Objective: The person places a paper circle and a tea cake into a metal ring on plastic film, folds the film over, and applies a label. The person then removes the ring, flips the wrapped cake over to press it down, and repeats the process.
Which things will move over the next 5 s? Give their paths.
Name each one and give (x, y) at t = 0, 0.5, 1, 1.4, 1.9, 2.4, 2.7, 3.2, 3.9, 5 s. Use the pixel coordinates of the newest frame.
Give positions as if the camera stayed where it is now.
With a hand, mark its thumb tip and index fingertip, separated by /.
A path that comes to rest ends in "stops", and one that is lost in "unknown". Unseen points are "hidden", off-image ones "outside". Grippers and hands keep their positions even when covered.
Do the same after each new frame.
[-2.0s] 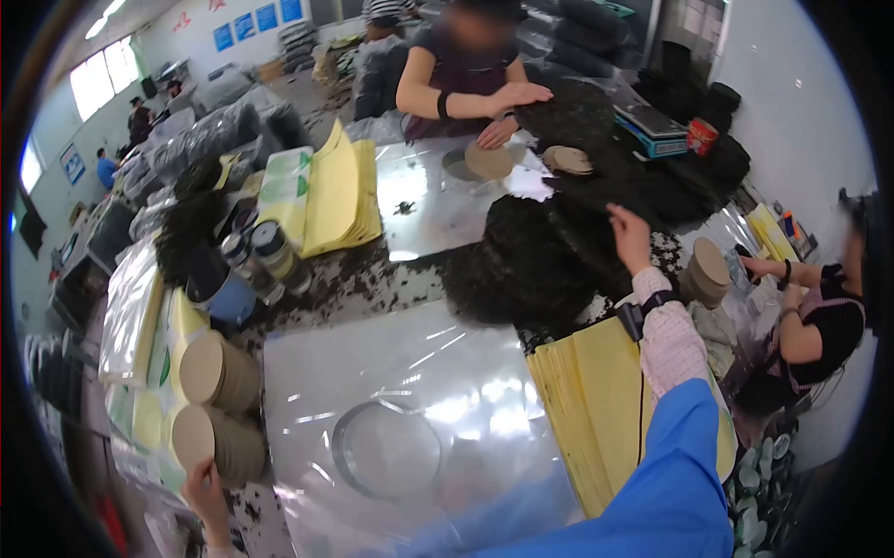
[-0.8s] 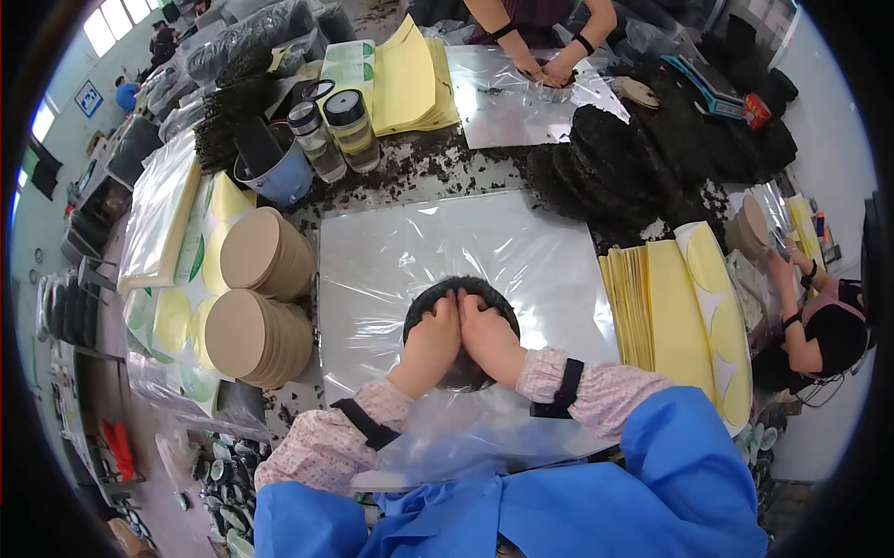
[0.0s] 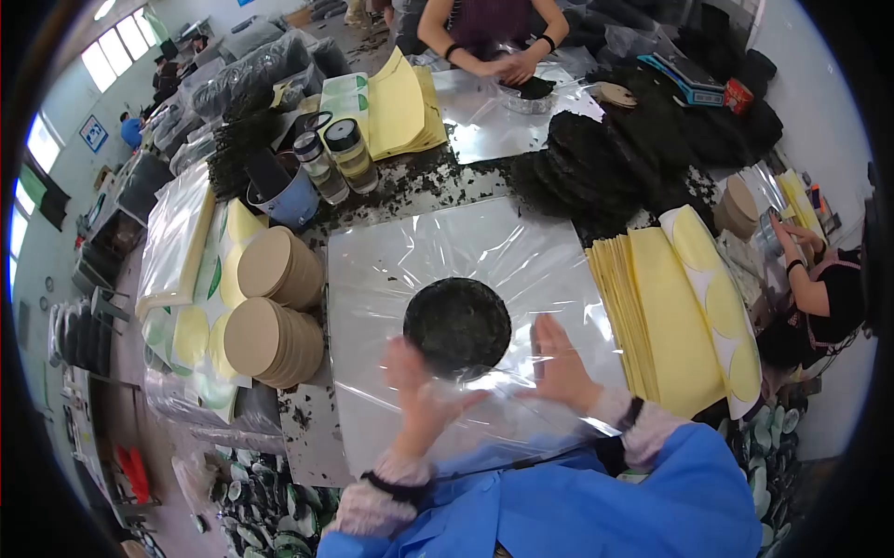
metal ring: (457, 329) (457, 329) (457, 329) (457, 329) (457, 329) (457, 329) (457, 329) (457, 329) (473, 342) (458, 362)
dark round tea cake: (457, 328) (455, 329) (456, 333) (461, 334) (466, 336) (462, 338) (453, 336) (434, 342) (438, 359) hidden
clear plastic film: (461, 335) (435, 307) (440, 337) (446, 344) (436, 340) (442, 341) (453, 342) (475, 321) (476, 323) hidden
round green label: hidden hidden hidden hidden (748, 364) (832, 345) (453, 335) (429, 340) (430, 357) hidden
left hand: (470, 373)/(429, 344) (408, 336)/(382, 303) (462, 341)/(428, 308) (484, 361)/(458, 309) (482, 361)/(461, 312) (483, 357)/(464, 312) (477, 358)/(465, 319) (445, 350)/(414, 317) (454, 370)/(444, 343) (375, 442)/(369, 436)
right hand: (513, 396)/(530, 339) (459, 331)/(455, 312) (455, 300)/(436, 281) (556, 316)/(560, 294) (713, 365)/(719, 360) (823, 355)/(823, 345) (482, 386)/(478, 325) (434, 361)/(421, 314) (507, 302)/(498, 288) (485, 428)/(483, 399)

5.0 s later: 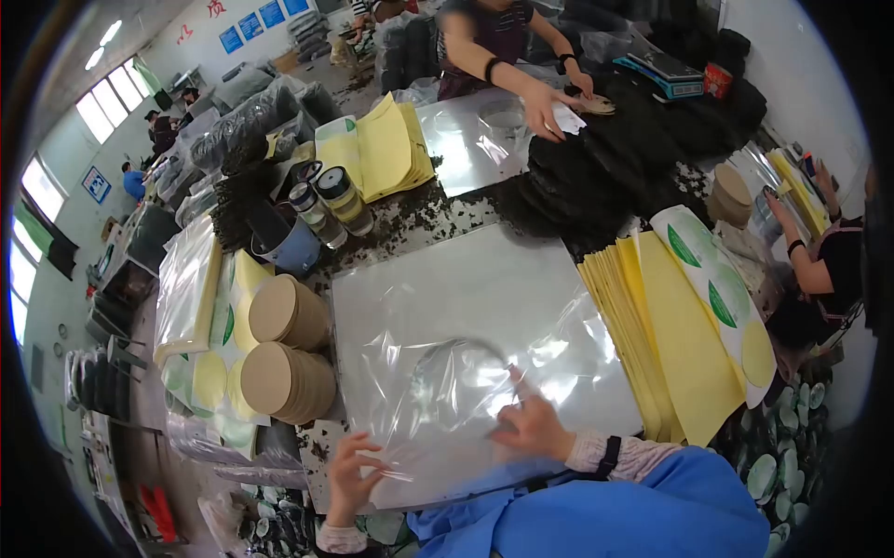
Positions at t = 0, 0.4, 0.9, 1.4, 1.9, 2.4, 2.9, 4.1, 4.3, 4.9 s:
metal ring: (462, 388) (458, 363) stops
dark round tea cake: hidden (573, 163) (576, 166) (453, 310) (457, 353) (448, 360) (448, 360) (462, 363) stops
clear plastic film: (468, 377) (472, 365) (472, 365) (472, 365) (472, 365) (464, 363) (462, 352) (463, 372) stops
left hand: (387, 468)/(380, 463) (310, 455)/(306, 442) (279, 403)/(276, 397) (454, 425)/(457, 414) (453, 381)/(435, 327) (447, 443)/(427, 417) (491, 404)/(450, 369) (459, 380)/(451, 354) (477, 381)/(464, 336) (486, 387)/(460, 343)
right hand: (492, 448)/(488, 420) (572, 451)/(567, 439) (607, 171)/(615, 157) (522, 364)/(499, 341) (468, 352)/(458, 318) (523, 440)/(516, 406) (507, 413)/(516, 355) (472, 340)/(468, 344) (471, 367)/(464, 358) (733, 302)/(732, 305)

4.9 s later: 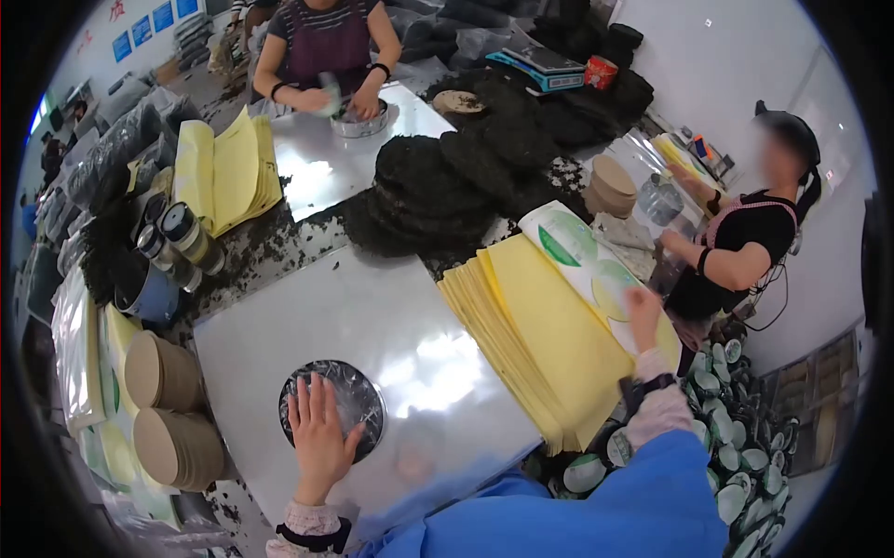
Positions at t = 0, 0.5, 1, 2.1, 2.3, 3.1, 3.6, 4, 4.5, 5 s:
metal ring: (332, 412) (332, 412) (332, 412) (379, 440) (379, 449) (321, 397) stops
dark round tea cake: hidden hidden hidden hidden hidden (409, 175) (410, 169) (412, 169) (313, 392) (328, 384)
brown paper circle: (155, 445) (155, 445) (155, 445) (155, 445) (155, 445) (155, 445) (155, 447) (329, 382) hidden hidden
clear plastic film: hidden hidden hidden (352, 417) (352, 416) (347, 394) stops
round green label: (615, 286) (318, 414) (318, 408) hidden hidden hidden hidden hidden hidden hidden
left hand: (360, 430)/(321, 389) (361, 428)/(340, 396) (305, 424)/(280, 394) (310, 540)/(302, 535) (314, 540)/(305, 533) (244, 502)/(238, 493) (177, 471)/(172, 467) (344, 435)/(345, 426) (320, 425)/(294, 396) (335, 418)/(309, 365)
right hand: (622, 296)/(622, 299) (370, 445)/(346, 389) (320, 446)/(290, 408) (420, 448)/(406, 416) (426, 478)/(431, 454) (398, 463)/(386, 433) (426, 194)/(422, 161) (417, 183)/(424, 164) (372, 425)/(345, 403) (343, 386)/(331, 362)

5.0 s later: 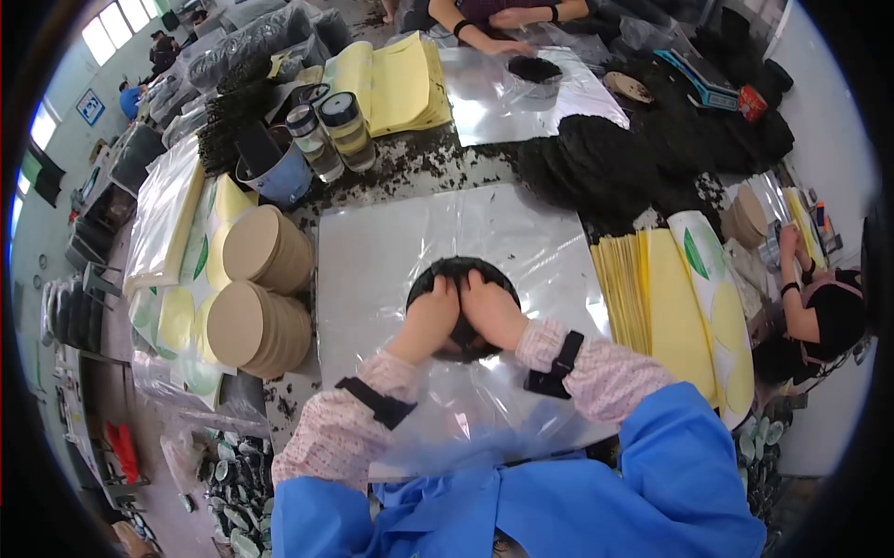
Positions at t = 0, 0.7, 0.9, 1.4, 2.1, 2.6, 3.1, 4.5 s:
metal ring: (462, 311) (462, 311) (462, 311) (462, 311) (462, 311) (462, 311) (462, 311) (458, 346)
dark round tea cake: (462, 308) (462, 315) (465, 315) (463, 323) (465, 322) (463, 325) (461, 327) (455, 332)
clear plastic film: (461, 328) (462, 319) (462, 308) (451, 303) (459, 328) stops
round green label: (701, 248) (701, 248) (701, 248) (701, 248) (701, 248) (700, 249) (745, 235) (453, 329)
curled label backing sheet: (718, 310) (718, 310) (718, 310) (718, 310) (718, 310) (718, 310) (720, 274) (719, 312)
left hand: (450, 344)/(446, 285) (460, 427)/(449, 399) (480, 345)/(461, 336) (461, 326)/(426, 277) (475, 346)/(466, 295) (476, 345)/(466, 301) (475, 345)/(463, 300) (469, 378)/(465, 353)
right hand: (473, 315)/(470, 288) (524, 396)/(539, 349) (503, 344)/(534, 279) (473, 327)/(460, 312) (506, 333)/(493, 308) (703, 254)/(704, 255) (755, 243)/(749, 240) (499, 320)/(487, 305)

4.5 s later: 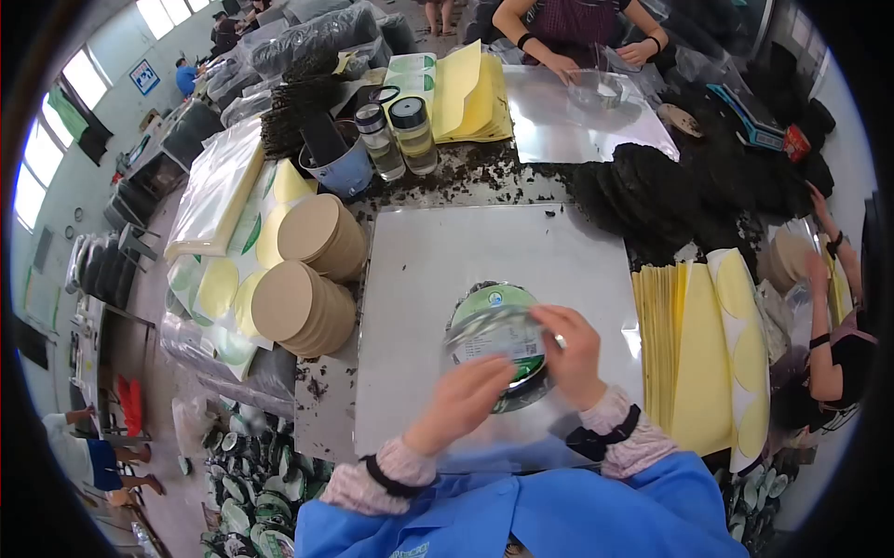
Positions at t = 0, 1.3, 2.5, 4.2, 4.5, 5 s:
metal ring: (500, 349) (499, 331) stops
dark round tea cake: hidden (656, 187) (529, 279) (495, 328) (495, 330) (501, 325)
clear plastic film: hidden (492, 345) (509, 338) (500, 320) (480, 298) (480, 326)
left hand: (505, 380)/(506, 356) (395, 436)/(401, 429) (485, 386)/(490, 379) (509, 355)/(490, 344) (446, 327)/(411, 295) (496, 342)/(483, 316)
right hand: (542, 329)/(533, 312) (507, 395)/(527, 350) (575, 332)/(558, 307) (548, 321)/(571, 291) (476, 339)/(486, 318) (485, 348)/(476, 318)

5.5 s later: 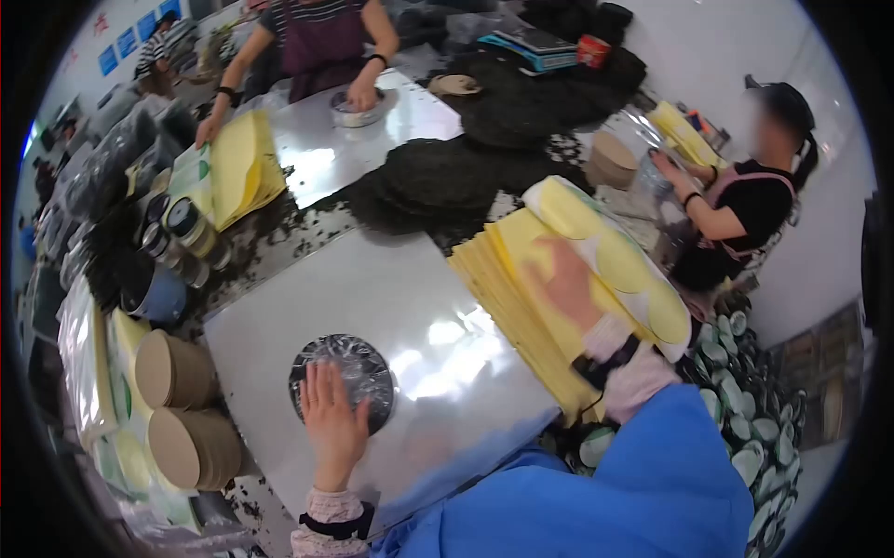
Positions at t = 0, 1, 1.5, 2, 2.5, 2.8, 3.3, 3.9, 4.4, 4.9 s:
metal ring: (341, 386) (341, 386) (341, 386) (341, 386) (332, 429) (369, 430) (395, 419) (338, 396) (338, 372) (338, 372)
dark round tea cake: hidden hidden hidden hidden hidden hidden hidden hidden (424, 174) (396, 158)
brown paper circle: (172, 448) (172, 448) (172, 448) (172, 448) (172, 448) (172, 448) (172, 448) (172, 448) (172, 447) (324, 369)
clear plastic film: hidden hidden hidden hidden hidden hidden (366, 404) (354, 398) (345, 378) (345, 378)
round green label: hidden (744, 300) (332, 389) (336, 382) (340, 391) (343, 393) hidden hidden hidden hidden
left hand: (368, 402)/(335, 366) (367, 404)/(329, 368) (366, 400)/(344, 375) (298, 400)/(283, 370) (360, 429)/(341, 402) (299, 413)/(300, 409) (331, 534)/(320, 525) (328, 527)/(328, 522) (204, 469)/(194, 460) (335, 423)/(339, 408)
right hand: (526, 265)/(538, 244) (755, 312)/(756, 308) (374, 416)/(347, 374) (340, 435)/(301, 388) (345, 390)/(323, 389) (396, 377)/(379, 363) (437, 418)/(426, 385) (383, 425)/(370, 386) (469, 398)/(453, 396) (428, 184)/(422, 165)

